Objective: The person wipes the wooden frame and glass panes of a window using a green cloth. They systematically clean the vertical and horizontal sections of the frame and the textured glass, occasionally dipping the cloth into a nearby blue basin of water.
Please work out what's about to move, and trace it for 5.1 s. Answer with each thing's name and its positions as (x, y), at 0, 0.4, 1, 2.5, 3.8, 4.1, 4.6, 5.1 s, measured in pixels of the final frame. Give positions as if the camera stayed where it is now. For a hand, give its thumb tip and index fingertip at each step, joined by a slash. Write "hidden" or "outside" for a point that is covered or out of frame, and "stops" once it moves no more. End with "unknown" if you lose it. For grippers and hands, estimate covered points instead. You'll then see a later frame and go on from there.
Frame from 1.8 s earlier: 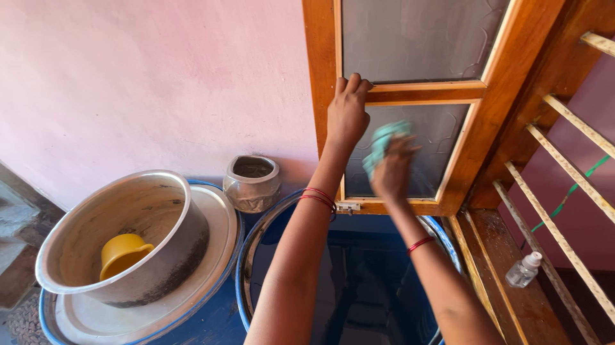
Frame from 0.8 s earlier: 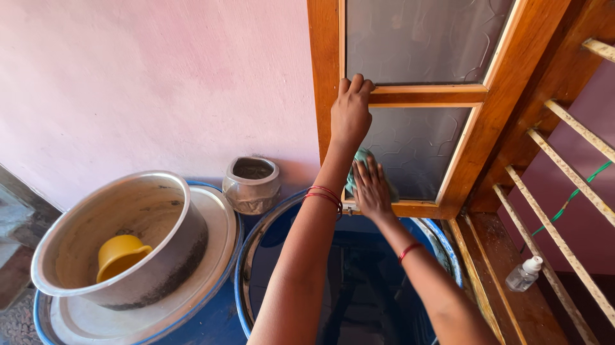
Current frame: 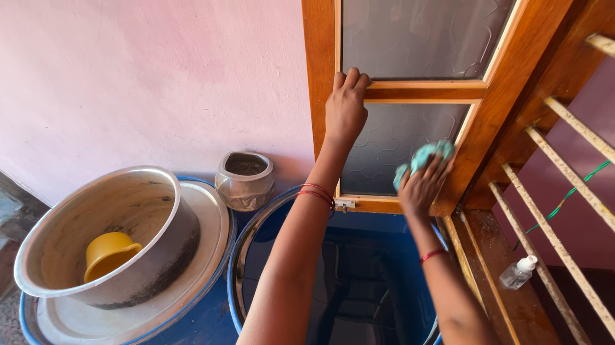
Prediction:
green cloth: (424, 161) (358, 172) (456, 44) outside outside outside (438, 44) (400, 11)
wooden window shutter with glass panes: (423, 33) (428, 6) outside outside outside outside outside outside
left hand: (351, 100)/(367, 82) (351, 97)/(366, 79) (349, 98)/(365, 80) (355, 99)/(360, 75) (356, 101)/(363, 78) (354, 103)/(362, 80) (356, 107)/(363, 84) (383, 71)/(390, 26)
right hand: (409, 166)/(437, 153) (354, 180)/(347, 161) (436, 50)/(486, 6) outside outside outside (417, 49)/(457, 25) (416, 21)/outside

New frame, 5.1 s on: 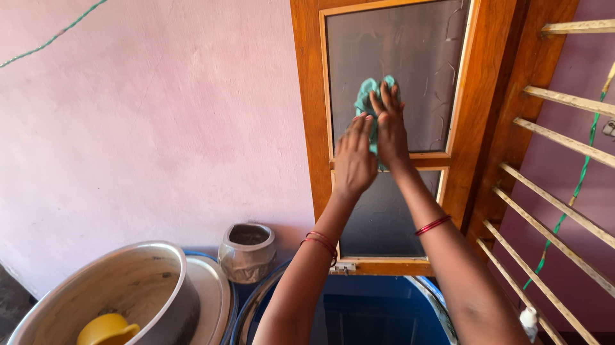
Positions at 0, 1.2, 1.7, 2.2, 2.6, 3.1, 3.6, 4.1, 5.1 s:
green cloth: (371, 107) outside outside outside outside outside outside outside outside
wooden window shutter with glass panes: (394, 86) (401, 51) (400, 52) (394, 24) (403, 39) (401, 49) (402, 39) (402, 46) (402, 52)
left hand: (364, 148)/(365, 117) outside outside outside outside outside outside outside outside
right hand: (382, 114)/(371, 91) outside outside outside outside outside outside outside outside

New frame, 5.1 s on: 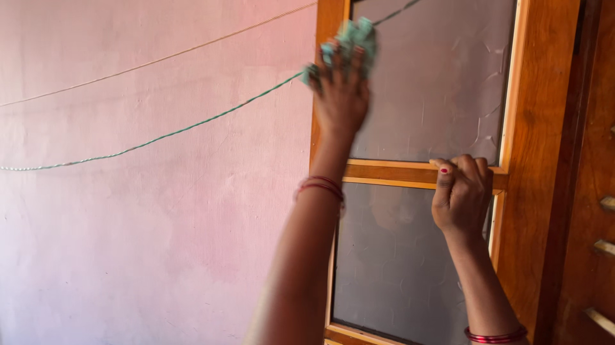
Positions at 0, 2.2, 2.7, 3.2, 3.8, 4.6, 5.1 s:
green cloth: (346, 50) hidden (327, 155) (323, 219) (318, 287) (335, 200) (322, 271)
wooden window shutter with glass panes: (411, 264) (394, 233) (406, 277) (412, 274) (410, 276) (393, 264) (408, 270)
left hand: (366, 79)/(358, 43) (297, 212)/(311, 224) (290, 217)/(307, 238) (293, 218)/(310, 228) (273, 255)/(305, 255) (272, 259)/(303, 253) (279, 262)/(304, 254)

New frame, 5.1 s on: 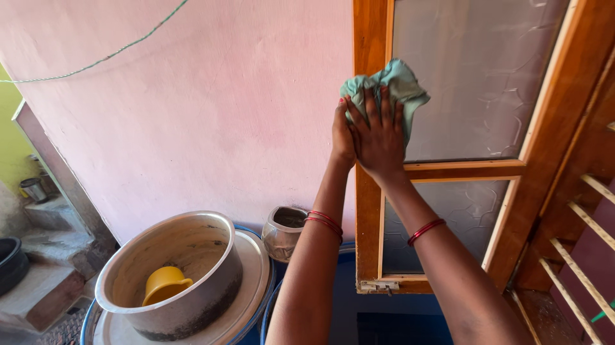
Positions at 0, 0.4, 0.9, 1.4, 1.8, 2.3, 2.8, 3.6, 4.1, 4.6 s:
green cloth: (388, 98) (385, 110) (408, 108) (401, 97) (377, 162) (366, 221) (362, 156) (363, 270) (368, 178) (362, 190)
wooden window shutter with glass panes: (469, 81) (474, 83) (462, 78) (465, 85) (458, 81) (452, 92) (451, 94) (451, 107) (459, 99) (459, 99)
left hand: (340, 104)/(359, 94) (353, 101)/(359, 96) (400, 103)/(357, 83) (378, 71)/(345, 50) (359, 139)/(356, 139) (355, 201)/(351, 200) (355, 139)/(359, 140) (345, 245)/(353, 246) (351, 157)/(344, 143) (351, 166)/(358, 168)
right hand: (349, 125)/(348, 97) (382, 124)/(384, 88) (406, 134)/(411, 110) (428, 165)/(428, 157) (419, 160)/(423, 155) (385, 167)/(387, 153) (388, 167)/(389, 154) (391, 175)/(389, 161) (394, 176)/(393, 161) (396, 181)/(393, 162)

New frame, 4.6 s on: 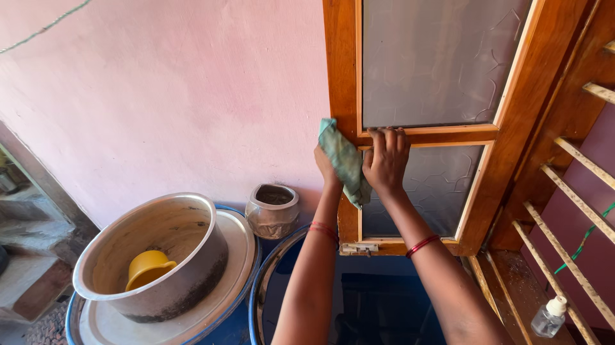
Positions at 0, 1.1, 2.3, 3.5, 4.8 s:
green cloth: (342, 161) (345, 214) (349, 235) (346, 266) (364, 168)
wooden window shutter with glass panes: (439, 58) (444, 54) (435, 81) (427, 105) (435, 76)
left hand: (330, 136)/(338, 138) (361, 185)/(345, 161) (335, 139)/(344, 138) (334, 141)/(343, 139) (337, 148)/(345, 143)
right hand: (375, 149)/(372, 129) (348, 192)/(347, 169) (350, 233)/(333, 222) (333, 255)/(329, 245) (371, 177)/(362, 165)

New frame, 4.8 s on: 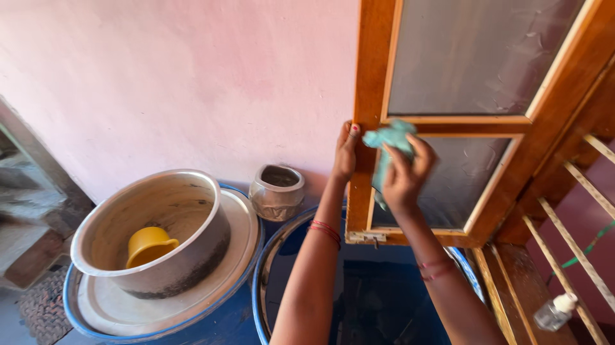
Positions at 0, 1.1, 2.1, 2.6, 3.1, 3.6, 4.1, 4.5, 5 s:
green cloth: (388, 151) outside (419, 55) outside outside (547, 59) outside outside (502, 73)
wooden window shutter with glass panes: (473, 50) (490, 5) outside outside (490, 3) (497, 6) (498, 4) stops
left hand: (355, 127)/(363, 123) (364, 41)/(353, 30) outside outside outside outside outside outside outside
right hand: (395, 161)/(386, 147) outside (369, 91)/(394, 45) outside outside (505, 43)/(559, 21) (397, 27)/outside outside (444, 70)/(489, 39)

